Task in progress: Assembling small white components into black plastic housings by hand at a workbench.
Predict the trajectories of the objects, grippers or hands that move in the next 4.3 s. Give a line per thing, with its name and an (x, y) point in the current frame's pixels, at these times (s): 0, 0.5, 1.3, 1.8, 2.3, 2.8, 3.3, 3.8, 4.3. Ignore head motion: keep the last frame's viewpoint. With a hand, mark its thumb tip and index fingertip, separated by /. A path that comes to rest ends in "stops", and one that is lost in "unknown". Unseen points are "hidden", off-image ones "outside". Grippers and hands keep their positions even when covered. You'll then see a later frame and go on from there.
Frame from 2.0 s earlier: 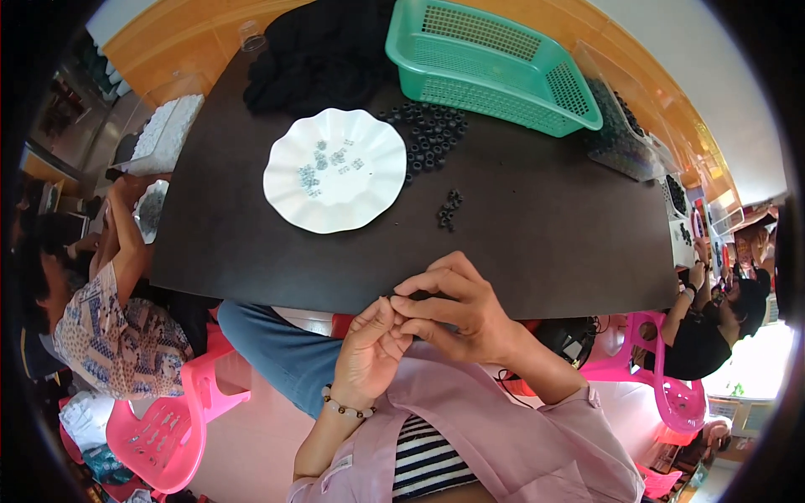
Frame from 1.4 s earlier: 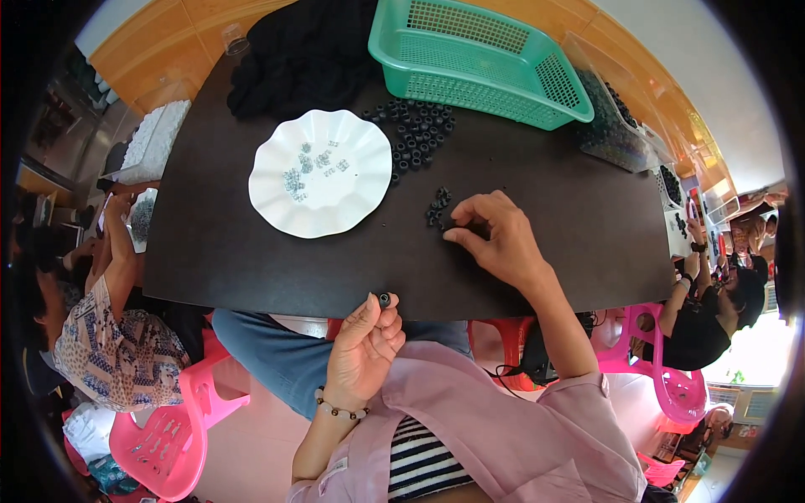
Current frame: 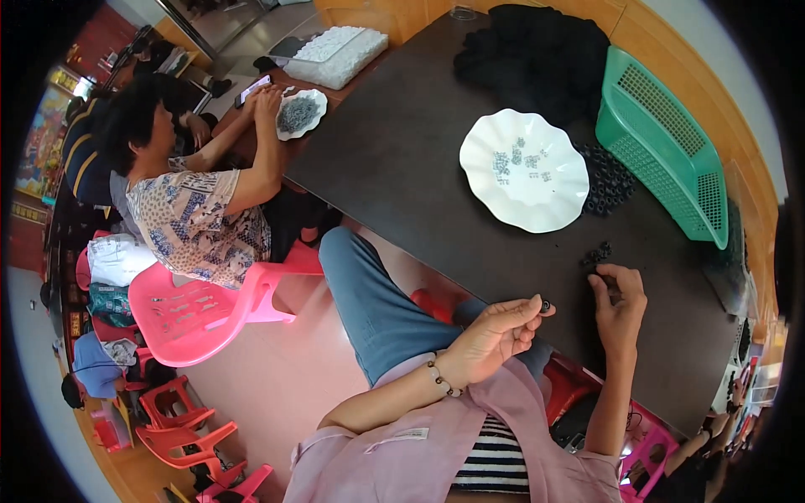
black plastic ring housing: (545, 307) (543, 294) (549, 298) (549, 303) (547, 309) (541, 309) (542, 309) (540, 315) (541, 328)
small black plastic insert: (593, 280) (595, 280) (581, 299) (565, 305) (557, 309) (549, 312) (551, 312) (548, 316) (546, 330)
left hand: (534, 296)/(549, 311) (531, 282)/(547, 298) (538, 291)/(552, 304) (536, 297)/(547, 308) (535, 305)/(545, 309) (537, 309)/(543, 311) (535, 305)/(542, 317) (536, 318)/(539, 314) (539, 327)/(537, 333)
right hand: (599, 279)/(603, 272) (605, 274)/(603, 270) (585, 301)/(584, 292) (562, 315)/(571, 303) (553, 318)/(564, 305) (546, 324)/(559, 309) (551, 325)/(564, 310) (542, 330)/(558, 314) (542, 353)/(539, 311)

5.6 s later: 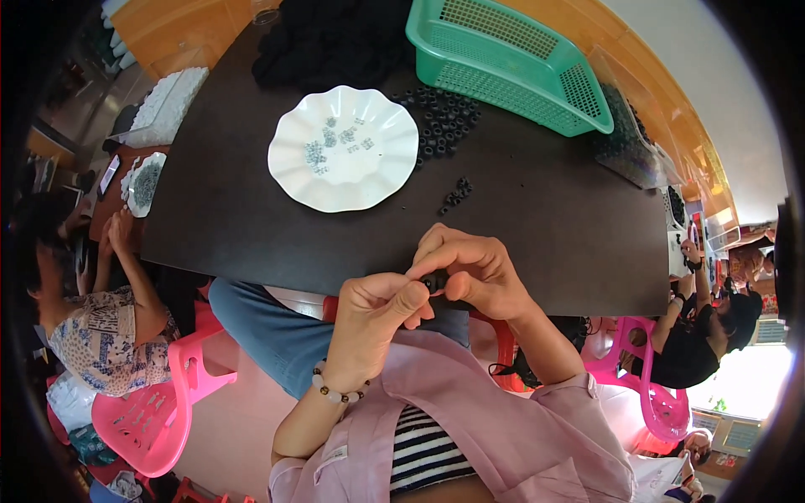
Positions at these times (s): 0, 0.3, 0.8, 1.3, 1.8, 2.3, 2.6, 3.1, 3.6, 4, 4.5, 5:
black plastic ring housing: (430, 284) (429, 279) (429, 285) (419, 281) (430, 291) (419, 276) (573, 151) hidden hidden hidden hidden hidden
black plastic ring housing: hidden hidden hidden hidden hidden hidden hidden hidden hidden (439, 150) (439, 218) hidden
left hand: (418, 289)/(427, 299) (420, 283)/(428, 286) (428, 291)/(429, 292) (415, 282)/(421, 292) (416, 292)/(424, 306) (398, 275)/(414, 284) (398, 277)/(412, 275) (404, 278)/(419, 278) (403, 278)/(418, 281) (404, 279)/(419, 282) (406, 259)/(423, 255) (417, 265)/(420, 259)
right hand: (444, 301)/(412, 282) (464, 267)/(416, 269) (438, 289)/(414, 280) (444, 289)/(443, 265) (425, 317)/(417, 284) (427, 292)/(423, 268) (577, 165)/(580, 147) (628, 125)/(629, 118) (458, 164)/(454, 148) (448, 158)/(446, 145) (448, 223)/(452, 207) (427, 274)/(429, 257)

